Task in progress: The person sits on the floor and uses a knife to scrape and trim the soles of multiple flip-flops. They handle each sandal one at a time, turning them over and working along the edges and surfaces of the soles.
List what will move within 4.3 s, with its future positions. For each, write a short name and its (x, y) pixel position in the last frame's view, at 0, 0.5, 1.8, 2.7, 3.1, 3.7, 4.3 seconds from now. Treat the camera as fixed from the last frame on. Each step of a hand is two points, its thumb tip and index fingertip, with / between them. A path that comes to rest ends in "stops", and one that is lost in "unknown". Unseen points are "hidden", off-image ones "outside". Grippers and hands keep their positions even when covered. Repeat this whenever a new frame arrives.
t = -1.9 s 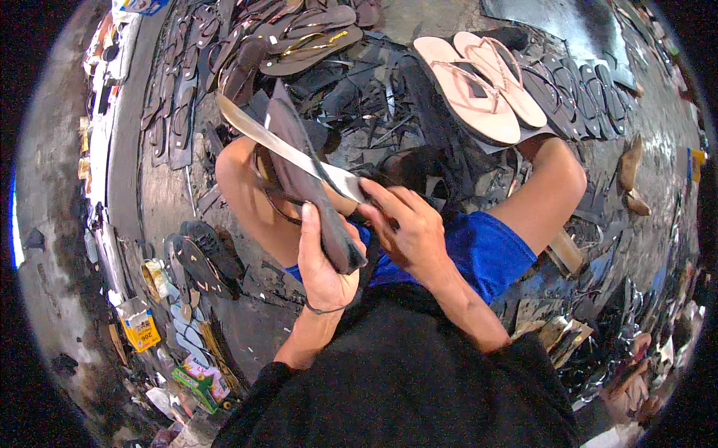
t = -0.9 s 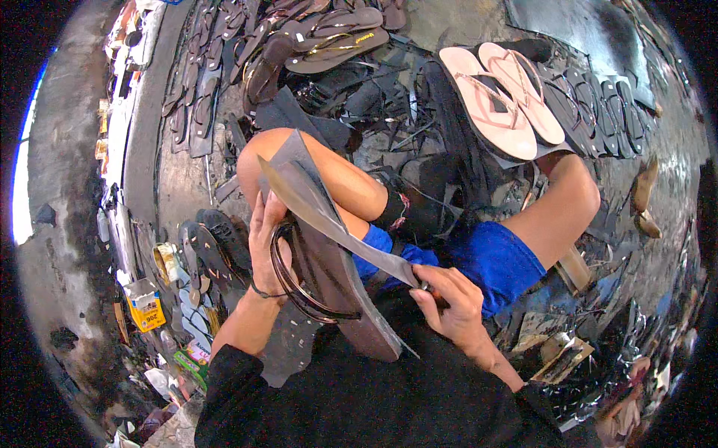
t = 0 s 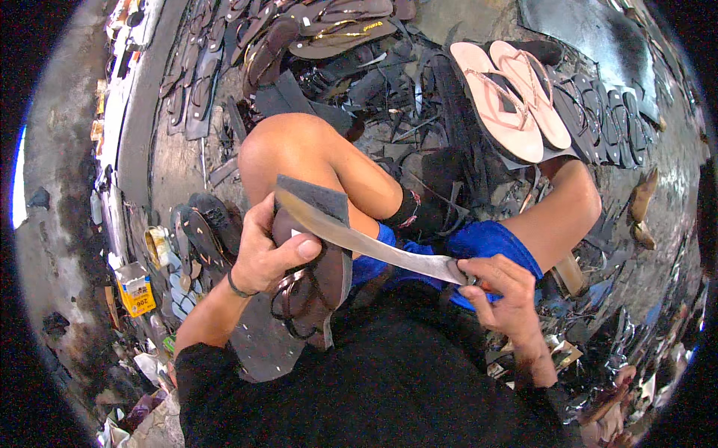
long curved knife: (381, 251) (326, 242) (351, 207) (355, 239) (353, 233) (317, 119) (395, 209)
dark brown flip-flop: (314, 263) (347, 288) (328, 215) (320, 272) (337, 275) (293, 187) (343, 194)
left hand: (315, 247)/(316, 201) (375, 293)/(379, 243) (336, 225)/(348, 211) (273, 203)/(297, 195) (342, 245)/(352, 214) (333, 340)/(330, 266) (342, 199)/(364, 186)
right hand: (458, 289)/(461, 265) (414, 267)/(405, 236) (399, 252)/(400, 226) (423, 282)/(431, 254) (445, 281)/(444, 246) (415, 209)/(395, 154) (443, 277)/(457, 252)

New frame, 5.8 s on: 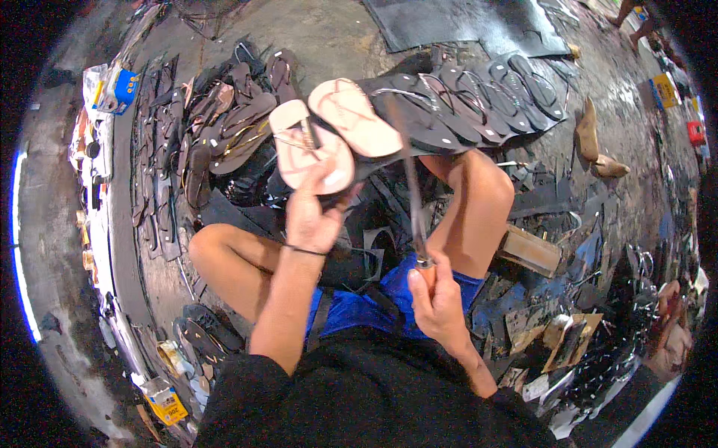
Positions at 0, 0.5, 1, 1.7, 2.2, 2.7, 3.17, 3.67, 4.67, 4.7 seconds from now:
long curved knife: (413, 196) (368, 190) (368, 198) (291, 132) (276, 295) (257, 287) (223, 256) (338, 238) (289, 282) (284, 277)
pink flip-flop: (309, 148) (310, 160) (316, 175) (229, 194) (247, 328) (268, 334) (263, 331) (245, 212) (256, 266) (255, 266)
left hand: (326, 164)/(333, 156) (317, 184)/(324, 174) (325, 199)/(330, 191) (251, 274)/(230, 248) (183, 280)/(191, 271) (226, 284)/(225, 271) (222, 289)/(222, 264) (264, 223)/(270, 207) (259, 299)/(269, 283) (260, 300)/(270, 285)
right hand: (412, 276)/(422, 252) (385, 248)/(397, 233) (370, 213)/(378, 210) (302, 159)/(308, 153) (346, 324)/(336, 304) (329, 307)/(318, 286) (272, 243)/(269, 231) (387, 297)/(391, 275) (341, 312)/(340, 294) (343, 312)/(343, 294)

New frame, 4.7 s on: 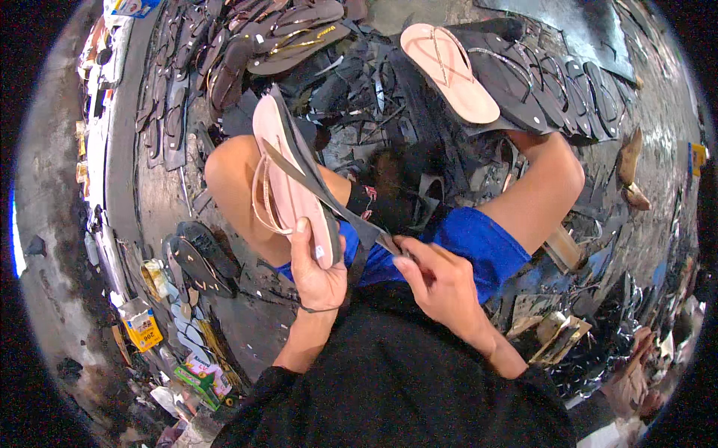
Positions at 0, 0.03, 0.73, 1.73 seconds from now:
long curved knife: (337, 207) (331, 201) (312, 47) (301, 198)
pink flip-flop: (294, 181) (293, 180) (316, 206) (293, 267)
left hand: (290, 223)/(305, 204) (291, 224)/(306, 207) (332, 268)/(325, 246) (288, 216)/(293, 195)
right hand: (394, 254)/(397, 232) (396, 254)/(398, 233) (320, 91)/(327, 116) (398, 233)/(393, 202)

